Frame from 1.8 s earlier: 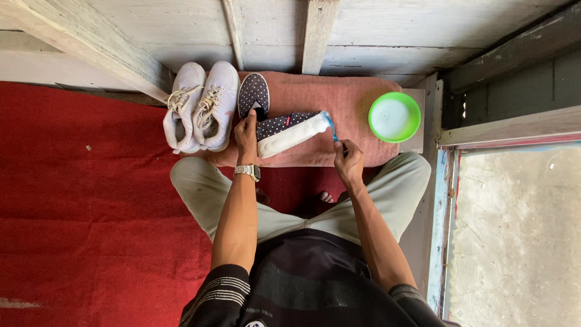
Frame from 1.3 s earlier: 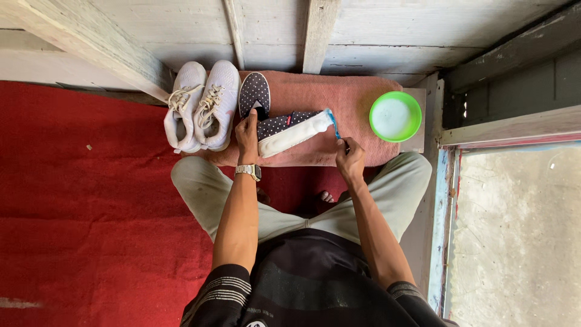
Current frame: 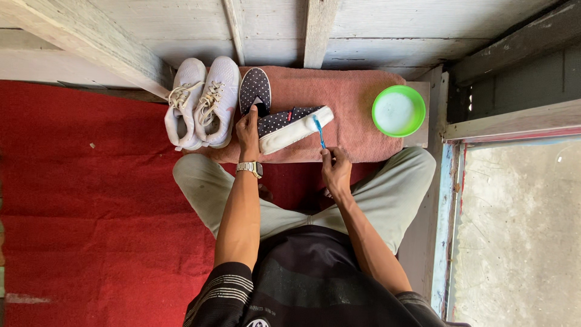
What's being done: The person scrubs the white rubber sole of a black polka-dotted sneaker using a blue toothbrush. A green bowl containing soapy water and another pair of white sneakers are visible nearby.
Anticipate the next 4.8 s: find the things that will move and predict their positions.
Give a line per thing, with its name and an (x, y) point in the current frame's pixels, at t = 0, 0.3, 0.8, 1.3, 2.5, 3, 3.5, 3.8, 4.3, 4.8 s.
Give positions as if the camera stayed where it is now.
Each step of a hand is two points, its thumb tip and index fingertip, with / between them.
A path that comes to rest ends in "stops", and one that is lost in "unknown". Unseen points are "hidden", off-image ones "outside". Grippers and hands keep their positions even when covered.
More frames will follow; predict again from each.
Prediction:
blue toothbrush: (322, 140) (337, 134) (333, 133) (330, 138) (319, 142) (322, 143) (321, 143) (303, 149) stops
right hand: (328, 148)/(323, 150) (340, 143)/(336, 145) (338, 141)/(336, 144) (334, 146)/(334, 147) (321, 151)/(321, 151) (323, 152)/(322, 151) (322, 153)/(321, 152) (311, 158)/(309, 158) stops

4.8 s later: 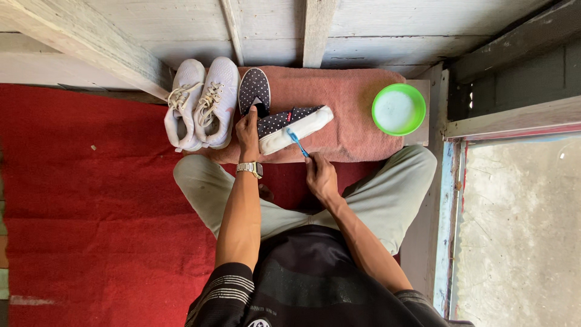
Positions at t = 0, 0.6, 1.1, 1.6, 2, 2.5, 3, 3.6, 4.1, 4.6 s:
blue toothbrush: (301, 149) (313, 143) (318, 141) (324, 140) (308, 145) (308, 145) (313, 144) (322, 140) (319, 141) (315, 141)
right hand: (310, 157)/(309, 158) (315, 154)/(314, 154) (318, 154)/(317, 154) (325, 151)/(324, 152) (314, 156)/(312, 156) (312, 155)/(311, 156) (317, 154)/(316, 154) (325, 151)/(323, 153) (324, 152)/(322, 152) (321, 154)/(319, 153)

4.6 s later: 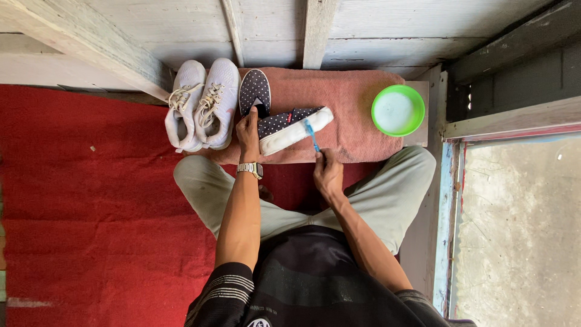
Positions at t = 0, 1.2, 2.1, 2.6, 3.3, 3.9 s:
blue toothbrush: (314, 142) (287, 155) (286, 161) (287, 161) (293, 155) (282, 162)
right hand: (320, 154)/(318, 154) (294, 166)/(294, 166) (292, 169)/(293, 169) (293, 168)/(293, 170) (298, 164)/(298, 165) (290, 168)/(291, 169)

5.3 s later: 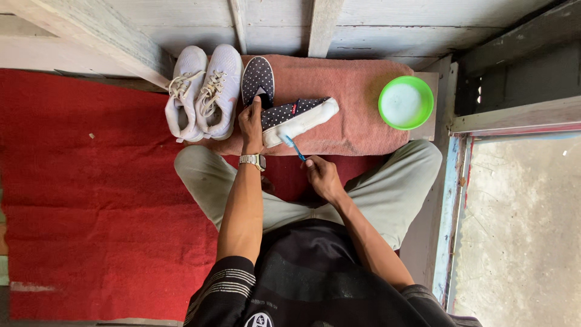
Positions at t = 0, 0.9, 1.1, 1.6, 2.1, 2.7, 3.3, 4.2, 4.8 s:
blue toothbrush: (299, 153) (343, 137) (344, 138) (318, 144) (296, 156) (315, 145) (331, 140) (308, 153) (297, 158)
right hand: (308, 161)/(303, 168) (342, 148)/(334, 150) (339, 146)/(333, 147) (313, 151)/(311, 151) (296, 166)/(296, 166) (313, 157)/(318, 155) (327, 151)/(327, 152) (304, 162)/(304, 164) (295, 170)/(297, 169)

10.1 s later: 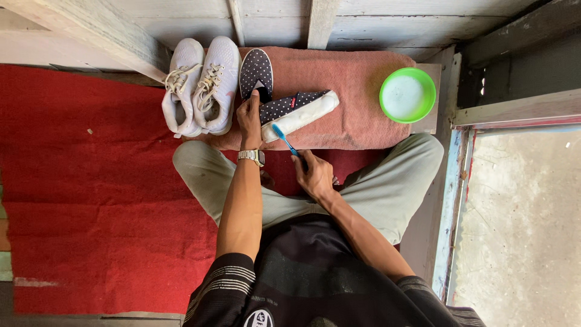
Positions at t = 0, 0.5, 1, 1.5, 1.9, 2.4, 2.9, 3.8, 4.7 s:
blue toothbrush: (290, 145) (299, 142) (309, 138) (295, 145) (308, 138) (314, 135) (319, 133) (302, 141) (308, 139)
right hand: (294, 158)/(299, 158) (301, 154)/(306, 155) (311, 150)/(315, 149) (300, 157)/(304, 157) (312, 151)/(315, 151) (314, 149)/(318, 149) (320, 147)/(324, 146) (305, 155)/(308, 154) (316, 149)/(320, 149)

